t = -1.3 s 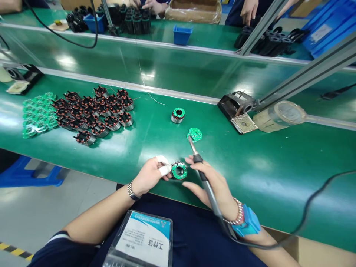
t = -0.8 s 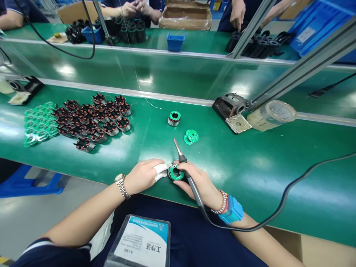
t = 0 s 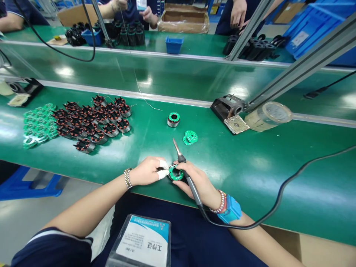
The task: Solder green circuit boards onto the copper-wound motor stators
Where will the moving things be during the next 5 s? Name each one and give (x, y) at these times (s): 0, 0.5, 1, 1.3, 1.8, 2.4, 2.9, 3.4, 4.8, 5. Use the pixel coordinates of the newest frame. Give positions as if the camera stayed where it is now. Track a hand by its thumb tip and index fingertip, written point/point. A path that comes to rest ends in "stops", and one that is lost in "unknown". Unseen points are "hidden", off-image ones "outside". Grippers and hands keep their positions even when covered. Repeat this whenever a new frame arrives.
soldering iron: (191, 185) (191, 184) (191, 182) (191, 180) (199, 179) (198, 177) (198, 176) (201, 182) (198, 184) (197, 184)
left hand: (168, 171)/(167, 176) (167, 170)/(168, 172) (171, 171)/(168, 168) (171, 172)/(172, 161) (166, 170)/(173, 165) (170, 166)/(171, 166) (170, 172)/(175, 166) (170, 175)/(175, 172) (171, 174)/(171, 177) (171, 172)/(172, 177)
right hand: (175, 179)/(175, 169) (175, 179)/(175, 169) (176, 179)/(175, 168) (176, 179)/(175, 168) (183, 175)/(184, 161) (182, 174)/(183, 160) (182, 173)/(183, 159) (184, 181)/(184, 166) (181, 183)/(182, 167) (180, 181)/(181, 167)

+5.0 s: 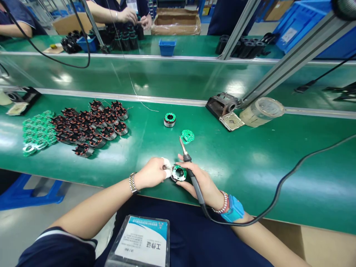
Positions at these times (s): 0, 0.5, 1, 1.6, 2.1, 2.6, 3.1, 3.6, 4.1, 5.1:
soldering iron: (195, 182) (189, 178) (199, 143) (197, 145) (197, 144) (200, 142) (197, 177) (199, 177) (199, 176) (225, 195)
motor stator with green board: (179, 174) (174, 170) (167, 127) (182, 117) (180, 76) (143, 90) stops
motor stator with green board: (170, 120) (170, 120) (170, 120) (176, 114) (174, 75) (143, 82) stops
copper-wound motor stator: (121, 129) (121, 129) (121, 129) (121, 129) (120, 127) (120, 124) (145, 151) (160, 159) (165, 170) (166, 173)
green ring circuit board: (188, 136) (188, 136) (188, 136) (189, 136) (189, 136) (191, 137) (188, 171) (185, 174) stops
left hand: (170, 171)/(170, 176) (171, 178)/(171, 161) (165, 135)/(159, 111) (169, 130)/(170, 117) (174, 91)/(167, 79) (130, 125)/(126, 114) (152, 164)/(147, 151) (155, 178)/(148, 154) (170, 177)/(166, 156) (161, 176)/(176, 167)
right hand: (179, 180)/(178, 166) (173, 176)/(175, 162) (190, 142)/(193, 130) (192, 141)/(189, 131) (193, 140)/(190, 130) (191, 139)/(193, 128) (185, 174)/(183, 162) (188, 171)/(186, 162) (185, 168)/(185, 160) (208, 185)/(204, 179)

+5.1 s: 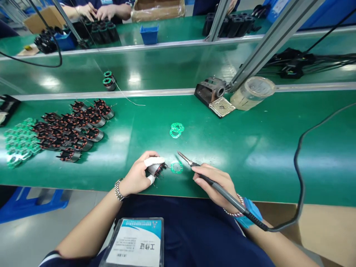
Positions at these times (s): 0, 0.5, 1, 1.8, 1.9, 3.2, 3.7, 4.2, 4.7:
soldering iron: (214, 185) (196, 179) (212, 186) (216, 181) (215, 181) (202, 182) (209, 166) stops
copper-wound motor stator: (156, 168) (163, 176) (160, 169) (162, 168) (162, 168) (160, 167) (167, 165) stops
green ring circuit board: (176, 168) (176, 168) (176, 168) (176, 168) (176, 168) (178, 167) (187, 164) (187, 164) (184, 165)
left hand: (151, 172)/(165, 161) (163, 183)/(171, 165) (161, 175)/(163, 161) (162, 176)/(166, 159) (162, 176)/(165, 159) (162, 176)/(162, 157) (167, 177)/(170, 155) (162, 178)/(169, 172) (171, 176)/(168, 155)
right hand: (197, 176)/(192, 170) (182, 171)/(180, 167) (194, 175)/(189, 170) (195, 175)/(190, 174) (195, 175)/(190, 174) (191, 174)/(185, 170) (187, 160)/(191, 150) (187, 160)/(191, 150) (184, 167)/(191, 152)

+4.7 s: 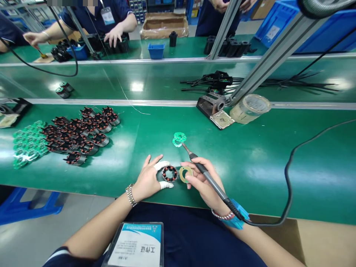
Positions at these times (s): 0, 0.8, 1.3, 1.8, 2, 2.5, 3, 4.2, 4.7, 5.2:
soldering iron: (208, 177) (186, 177) (185, 181) (184, 182) (185, 183) (186, 181) (203, 185) (195, 190) (192, 185) (189, 179)
green ring circuit board: (186, 174) (170, 173) (172, 174) (169, 173) (169, 173) (170, 172) (170, 172) (171, 173) stops
left hand: (172, 185)/(171, 163) (171, 181)/(171, 164) (171, 181)/(170, 164) (170, 180)/(170, 163) (171, 180)/(170, 163) (171, 180)/(170, 163) (157, 178)/(163, 157) (175, 181)/(172, 170) (159, 180)/(159, 172) (167, 169)/(167, 170)
right hand: (186, 176)/(193, 162) (168, 181)/(170, 165) (170, 180)/(169, 167) (169, 178)/(168, 167) (169, 177)/(168, 168) (171, 179)/(171, 167) (187, 179)/(188, 171) (183, 183)/(181, 174) (176, 185)/(178, 168) (175, 173)/(173, 165)

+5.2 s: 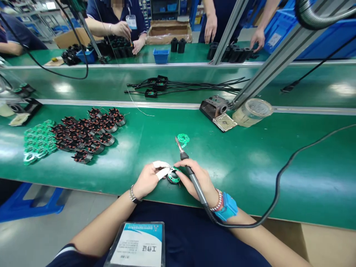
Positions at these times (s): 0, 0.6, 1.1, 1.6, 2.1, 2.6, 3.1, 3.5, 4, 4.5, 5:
soldering iron: (193, 178) (195, 179) (214, 194) (216, 193) (192, 182) (190, 188) (207, 190) (214, 196) (215, 195) (191, 180) (193, 187)
left hand: (171, 168)/(171, 169) (172, 168)/(169, 171) (172, 169)/(169, 171) (171, 169)/(169, 172) (165, 174)/(167, 172) (172, 175)/(169, 176) (171, 172)/(168, 174) (171, 170)/(168, 173) (170, 170)/(168, 174) (168, 173)/(168, 173) (173, 182)/(171, 184)
right hand: (179, 172)/(177, 164) (180, 171)/(179, 168) (196, 184)/(188, 180) (197, 183)/(190, 180) (177, 180)/(174, 169) (177, 179)/(173, 173) (189, 180)/(184, 174) (194, 187)/(186, 185) (195, 185)/(188, 182) (180, 179)/(173, 173) (178, 181)/(177, 169)

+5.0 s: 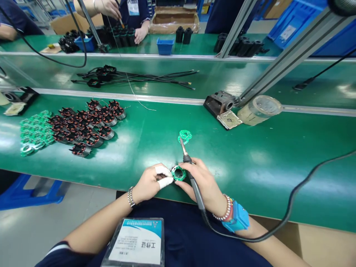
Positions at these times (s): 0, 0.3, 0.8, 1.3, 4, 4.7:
soldering iron: (194, 185) (191, 182) (186, 183) (216, 202) hidden hidden
left hand: (174, 179)/(172, 180) (174, 175)/(169, 176) (172, 172)/(168, 175) (170, 172)/(167, 175) unknown
right hand: (179, 178)/(179, 166) (179, 172)/(175, 168) (177, 171)/(172, 169) (196, 187)/(188, 182) unknown

